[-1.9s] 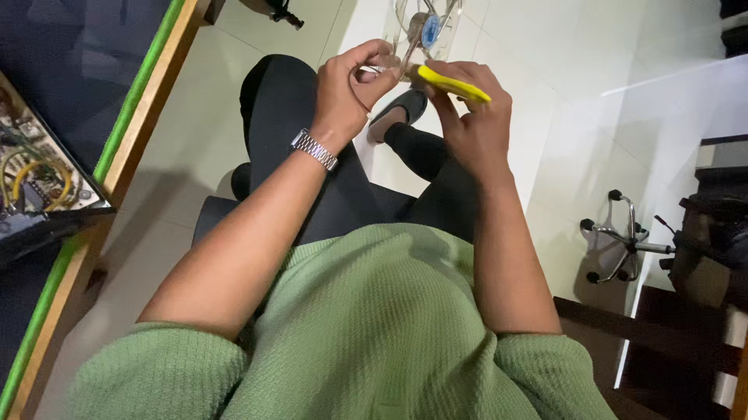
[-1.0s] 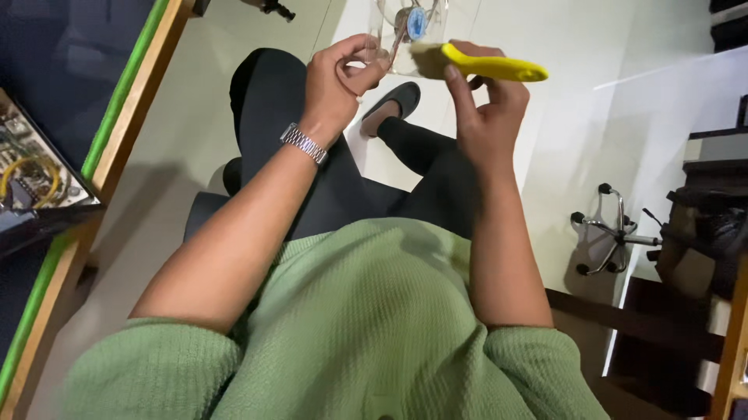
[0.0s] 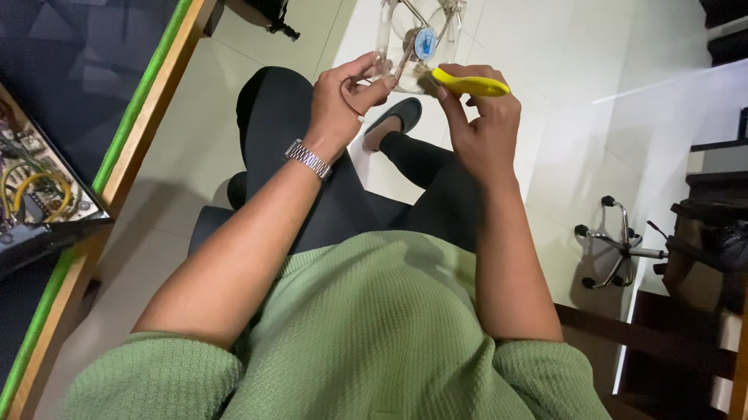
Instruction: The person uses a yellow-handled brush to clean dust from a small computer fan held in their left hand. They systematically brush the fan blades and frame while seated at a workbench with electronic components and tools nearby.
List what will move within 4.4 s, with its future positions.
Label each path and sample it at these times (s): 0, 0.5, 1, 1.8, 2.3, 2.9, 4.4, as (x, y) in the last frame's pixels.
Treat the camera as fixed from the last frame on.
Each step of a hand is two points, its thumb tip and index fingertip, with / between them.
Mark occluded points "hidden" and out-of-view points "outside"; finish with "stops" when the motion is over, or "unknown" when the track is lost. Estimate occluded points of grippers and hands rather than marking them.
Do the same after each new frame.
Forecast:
clear computer fan with blue label: (421, 42) (419, 42) (417, 36) (414, 37) (408, 32) (414, 35) (416, 42)
yellow-handled brush: (459, 84) (459, 84) (437, 113) (433, 110) (425, 107) (435, 109) (483, 69)
right hand: (443, 88)/(438, 78) (444, 86)/(441, 75) (427, 98)/(422, 79) (422, 98)/(418, 79) (423, 100)/(408, 78) (427, 97)/(417, 82) (458, 79)/(457, 60)

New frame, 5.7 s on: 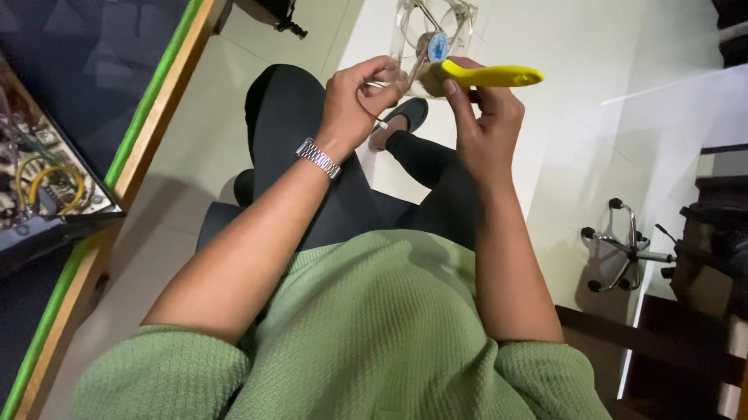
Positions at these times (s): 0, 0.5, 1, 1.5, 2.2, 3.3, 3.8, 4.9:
yellow-handled brush: (476, 77) (472, 82) (473, 87) (459, 96) (455, 91) (440, 108) (457, 95) (509, 76)
left hand: (403, 85)/(399, 73) (405, 83)/(401, 61) (403, 81)/(398, 59) (404, 80)/(397, 57) (399, 82)/(400, 65) (399, 82)/(396, 82) (401, 81)/(398, 69) (393, 74)/(390, 57)
right hand: (451, 81)/(449, 66) (453, 88)/(448, 83) (448, 92)/(446, 74) (445, 94)/(444, 82) (437, 93)/(434, 80) (431, 101)/(431, 79) (434, 95)/(431, 84) (475, 73)/(480, 51)

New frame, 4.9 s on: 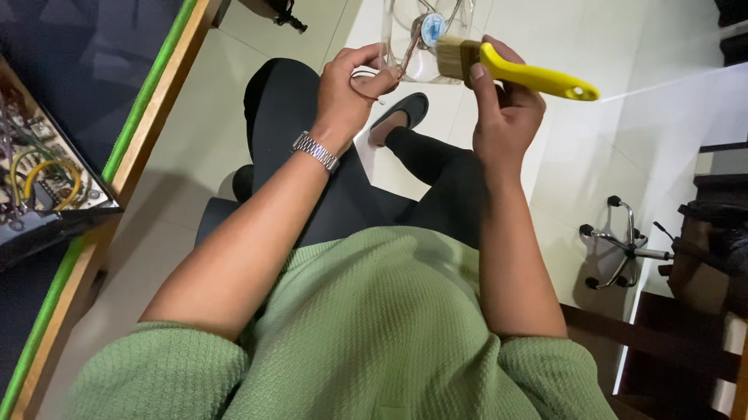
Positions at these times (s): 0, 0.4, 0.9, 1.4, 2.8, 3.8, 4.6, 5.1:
clear computer fan with blue label: (429, 29) (431, 34) (440, 34) (461, 48) (467, 36) (451, 20) stops
yellow-handled brush: (512, 72) (483, 80) (519, 80) (523, 90) (518, 91) (507, 89) (496, 83) (507, 87)
left hand: (394, 69)/(392, 52) (398, 74)/(392, 56) (399, 72)/(392, 49) (410, 99)/(406, 60) (421, 73)/(424, 77) (409, 58)/(406, 63) (407, 61)/(406, 58) (404, 62)/(403, 57)
right hand: (477, 68)/(483, 47) (452, 82)/(453, 66) (500, 70)/(493, 83) (490, 82)/(492, 98) (492, 76)/(486, 88) (481, 77)/(481, 58) (468, 76)/(466, 64) (477, 80)/(474, 68)

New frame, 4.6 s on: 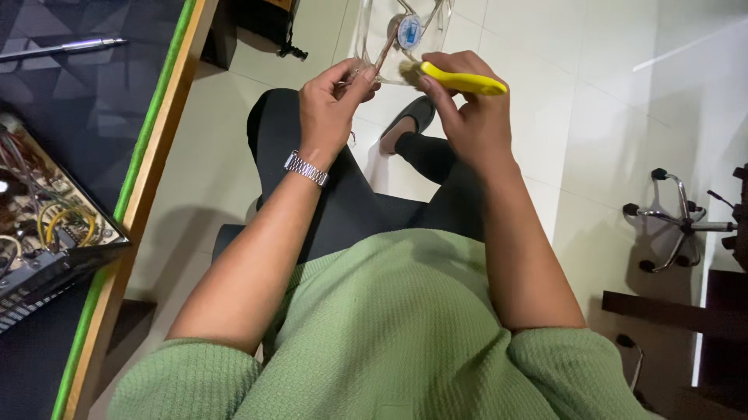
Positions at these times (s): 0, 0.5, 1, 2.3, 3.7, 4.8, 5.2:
clear computer fan with blue label: (404, 31) (403, 32) (408, 35) (400, 39) (396, 39) (394, 41) (386, 34)
yellow-handled brush: (452, 79) (464, 81) (439, 93) (426, 105) (432, 93) (425, 96) (412, 109)
left hand: (372, 73)/(373, 70) (370, 74)/(370, 70) (374, 77)/(374, 73) (381, 92)/(373, 84) (375, 91)/(370, 84) (378, 90)/(371, 90) (371, 86)/(361, 90)
right hand: (424, 78)/(421, 66) (434, 79)/(430, 69) (414, 89)/(411, 70) (413, 104)/(401, 88) (421, 101)/(408, 89) (413, 91)/(410, 68) (406, 100)/(399, 80)

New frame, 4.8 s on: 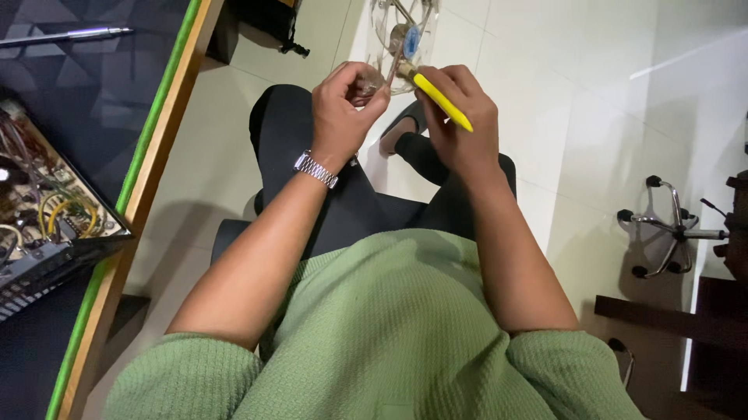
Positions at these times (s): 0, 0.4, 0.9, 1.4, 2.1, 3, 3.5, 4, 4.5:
yellow-handled brush: (435, 96) (421, 109) (420, 101) (421, 110) (424, 113) (419, 121) (417, 107) stops
right hand: (422, 90)/(421, 67) (415, 99)/(409, 79) (421, 99)/(415, 82) (417, 98)/(415, 76) (420, 100)/(415, 85) (414, 104)/(411, 92) (410, 105)/(409, 79) (424, 104)/(418, 78) (428, 101)/(418, 77)

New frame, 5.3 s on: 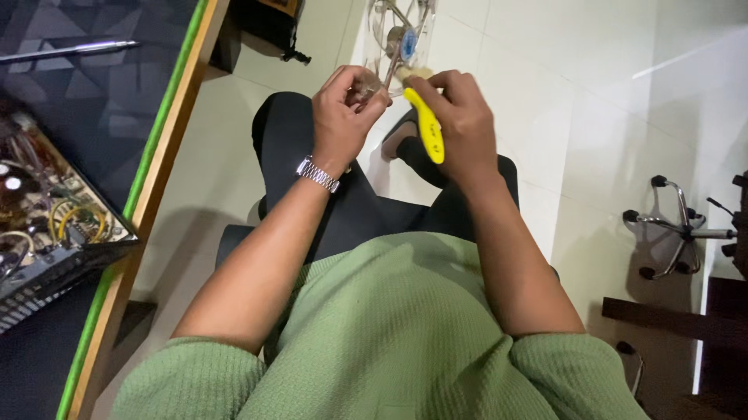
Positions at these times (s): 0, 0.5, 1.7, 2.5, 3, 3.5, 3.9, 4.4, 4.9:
yellow-handled brush: (423, 111) (429, 103) (443, 85) (443, 85) (422, 99) (409, 123) (411, 112) (413, 123) (421, 111)
right hand: (416, 108)/(402, 81) (416, 99)/(411, 81) (429, 87)/(422, 74) (433, 89)/(419, 76) (416, 95)/(409, 77) (397, 109)/(399, 82) (403, 125)/(407, 84) (407, 107)/(405, 88) (426, 112)/(405, 87)

